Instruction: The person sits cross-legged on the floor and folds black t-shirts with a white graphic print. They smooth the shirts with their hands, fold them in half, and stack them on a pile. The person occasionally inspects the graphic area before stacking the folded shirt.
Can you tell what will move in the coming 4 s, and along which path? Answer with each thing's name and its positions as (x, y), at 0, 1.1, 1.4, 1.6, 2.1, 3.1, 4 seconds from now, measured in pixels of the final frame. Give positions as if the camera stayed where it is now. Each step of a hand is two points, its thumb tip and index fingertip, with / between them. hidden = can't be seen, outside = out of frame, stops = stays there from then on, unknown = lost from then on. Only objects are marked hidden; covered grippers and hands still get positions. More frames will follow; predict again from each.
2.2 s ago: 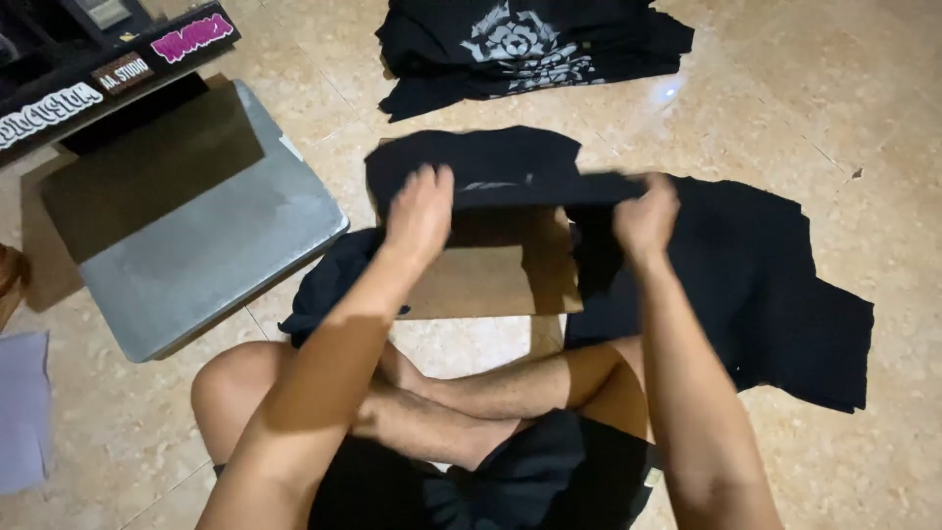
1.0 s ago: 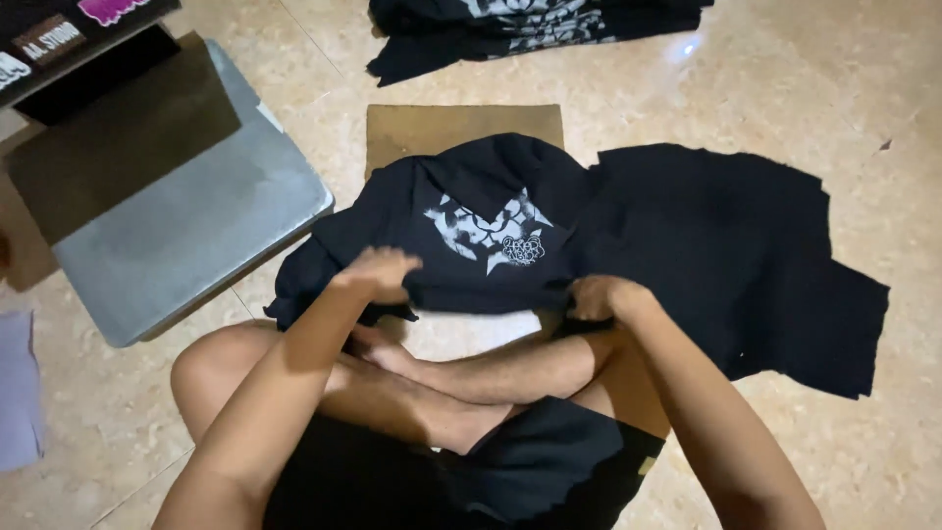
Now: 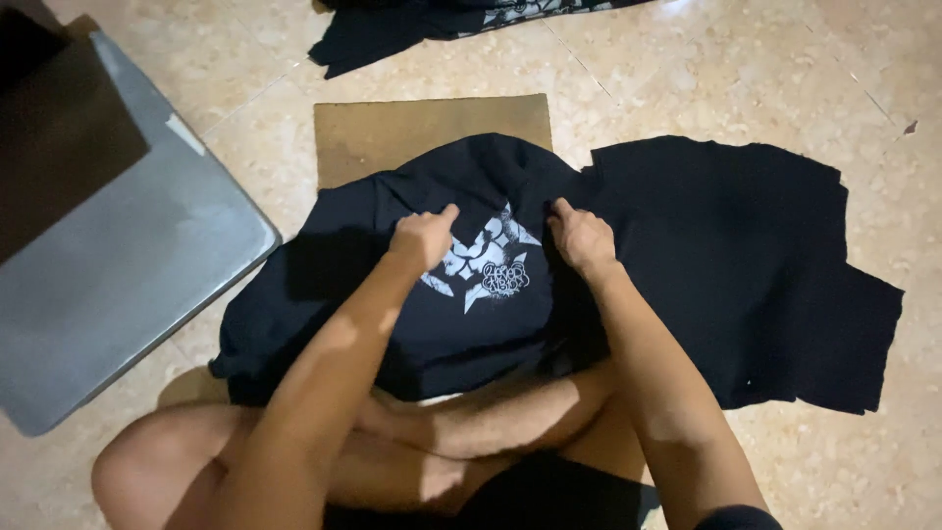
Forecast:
black t-shirt with white flower print: (483, 253) (462, 235) stops
left hand: (445, 231)/(453, 216) (441, 263)/(430, 222) (428, 258)/(405, 220) (423, 259)/(400, 221) (414, 259)/(390, 223) (441, 276)/(432, 238) (445, 279)/(443, 252)
right hand: (550, 223)/(554, 213) (507, 246)/(523, 210) (526, 239)/(557, 211) (526, 239)/(557, 212) (526, 240)/(551, 211) (455, 275)/(473, 229) (456, 276)/(475, 226)

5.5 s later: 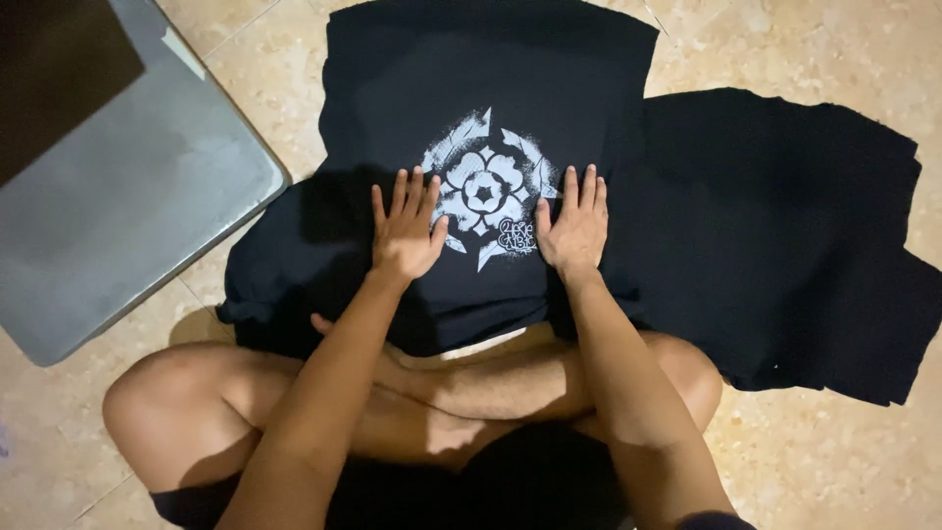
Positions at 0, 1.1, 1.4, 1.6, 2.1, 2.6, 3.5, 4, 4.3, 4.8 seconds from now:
left hand: (447, 217)/(435, 177) (459, 226)/(446, 183) (452, 224)/(441, 185) (436, 212)/(419, 170) (425, 206)/(393, 168) (406, 192)/(397, 170) (397, 185)/(396, 186) (417, 195)/(409, 174) (420, 190)/(415, 164) (423, 201)/(424, 169)
right hand: (540, 202)/(570, 169) (498, 214)/(523, 173) (506, 210)/(535, 171) (552, 201)/(577, 168) (562, 197)/(587, 165) (579, 206)/(584, 190) (587, 199)/(588, 199) (583, 201)/(584, 200) (598, 193)/(597, 191) (580, 194)/(582, 193)

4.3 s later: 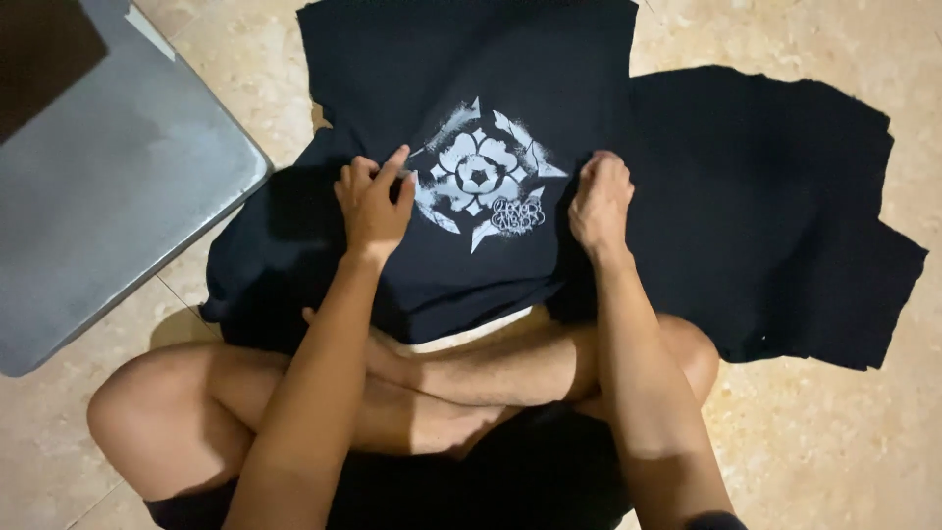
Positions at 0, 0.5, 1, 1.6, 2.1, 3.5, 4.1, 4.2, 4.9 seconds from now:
black t-shirt with white flower print: (477, 175) (476, 175) (500, 124) (650, 190) (552, 176) (494, 174) stops
left hand: (410, 176)/(404, 150) (413, 188)/(413, 155) (391, 86)/(398, 68) (341, 101)/(383, 111) outside (473, 234)/(466, 195) (473, 263)/(461, 217) (474, 264)/(462, 219) (453, 238)/(423, 197)
right hand: (590, 176)/(589, 173) (572, 177)/(574, 176) (624, 89)/(632, 70) outside outside/(827, 30) (495, 228)/(511, 188) (476, 234)/(475, 196) (476, 235)/(478, 194) (537, 203)/(573, 178)

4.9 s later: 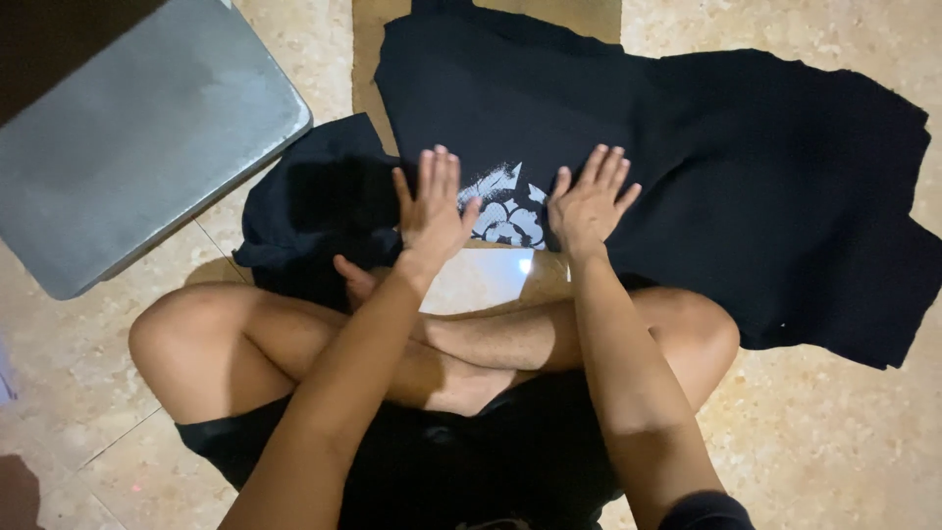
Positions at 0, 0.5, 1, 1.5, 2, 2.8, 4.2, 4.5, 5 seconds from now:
black t-shirt with white flower print: (518, 135) (522, 125) (522, 116) (529, 126) (536, 123) (524, 128) (522, 142) stops
left hand: (480, 199)/(454, 158) (522, 186)/(522, 143) (525, 166)/(526, 118) (518, 124)/(498, 77) (524, 117)/(521, 75) (495, 161)/(503, 123) (485, 217)/(481, 171) (499, 248)/(512, 206) (503, 195)/(502, 183)
right hand: (564, 171)/(601, 148) (550, 173)/(565, 138) (524, 159)/(536, 120) (580, 143)/(601, 108) (574, 130)/(593, 99) (573, 133)/(594, 106) (575, 176)/(600, 142) (521, 197)/(538, 161) (552, 199)/(546, 181)

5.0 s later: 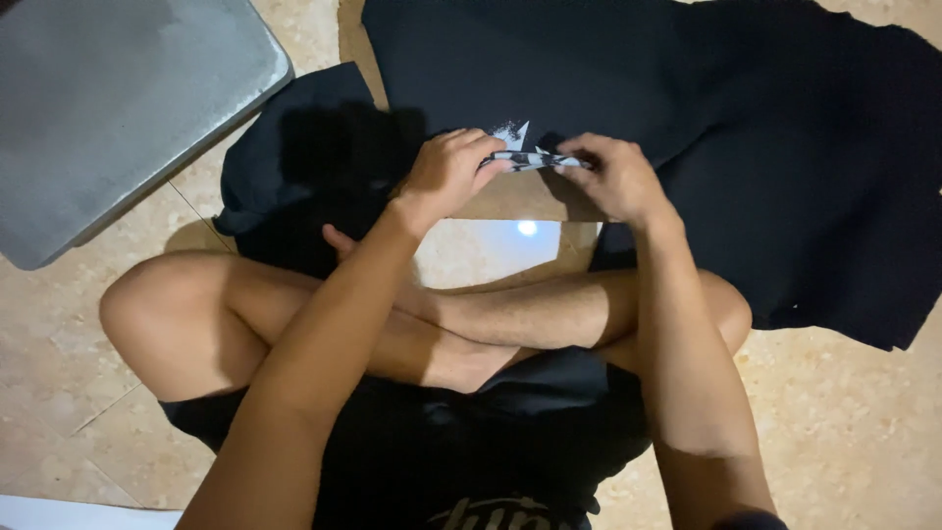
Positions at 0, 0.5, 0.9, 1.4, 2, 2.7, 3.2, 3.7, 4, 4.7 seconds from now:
black t-shirt with white flower print: (527, 103) (550, 112) (551, 143) (512, 144) (510, 142) (559, 167) (599, 170) (636, 98) (606, 141) outside
left hand: (506, 163)/(505, 149) (515, 108)/(503, 121) outside (496, 154)/(489, 106) (479, 241)/(487, 218) (547, 82)/(532, 108) outside (464, 2)/outside (521, 148)/(497, 71) outside
right hand: (561, 169)/(555, 149) (633, 137)/(641, 152) (682, 1)/outside (531, 146)/(551, 104) (527, 217)/(537, 210) (643, 114)/(624, 109) (700, 84)/(760, 14) outside (732, 176)/(751, 157) outside/(892, 53)

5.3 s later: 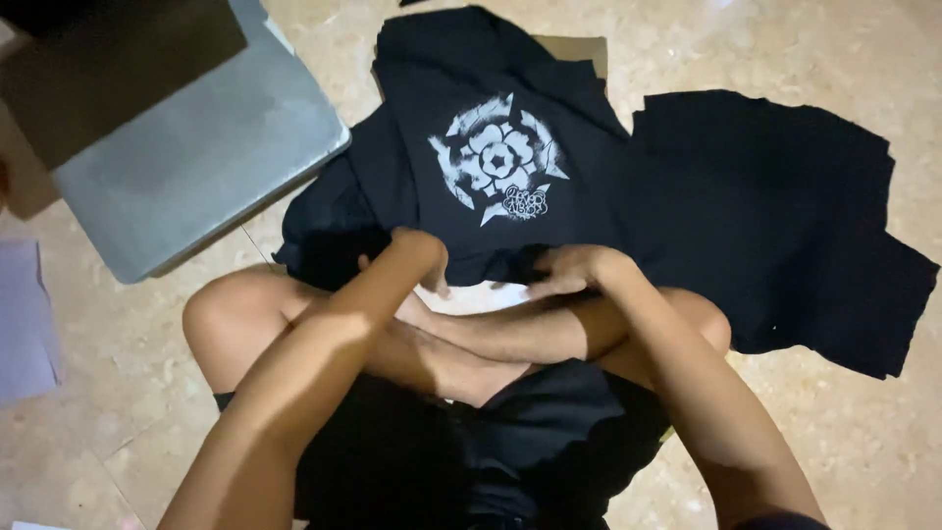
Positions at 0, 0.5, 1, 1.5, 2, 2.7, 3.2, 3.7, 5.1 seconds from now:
left hand: (449, 298)/(431, 271) (506, 204)/(500, 171) (512, 223)/(504, 179) (503, 212)/(494, 175) (490, 194)/(478, 157) (496, 201)/(494, 169) (494, 201)/(486, 165) (499, 199)/(492, 165) (501, 188)/(493, 155)
right hand: (517, 292)/(538, 276) (516, 208)/(512, 208) (566, 147)/(574, 118) (542, 170)/(554, 143) (544, 172)/(563, 146) stops

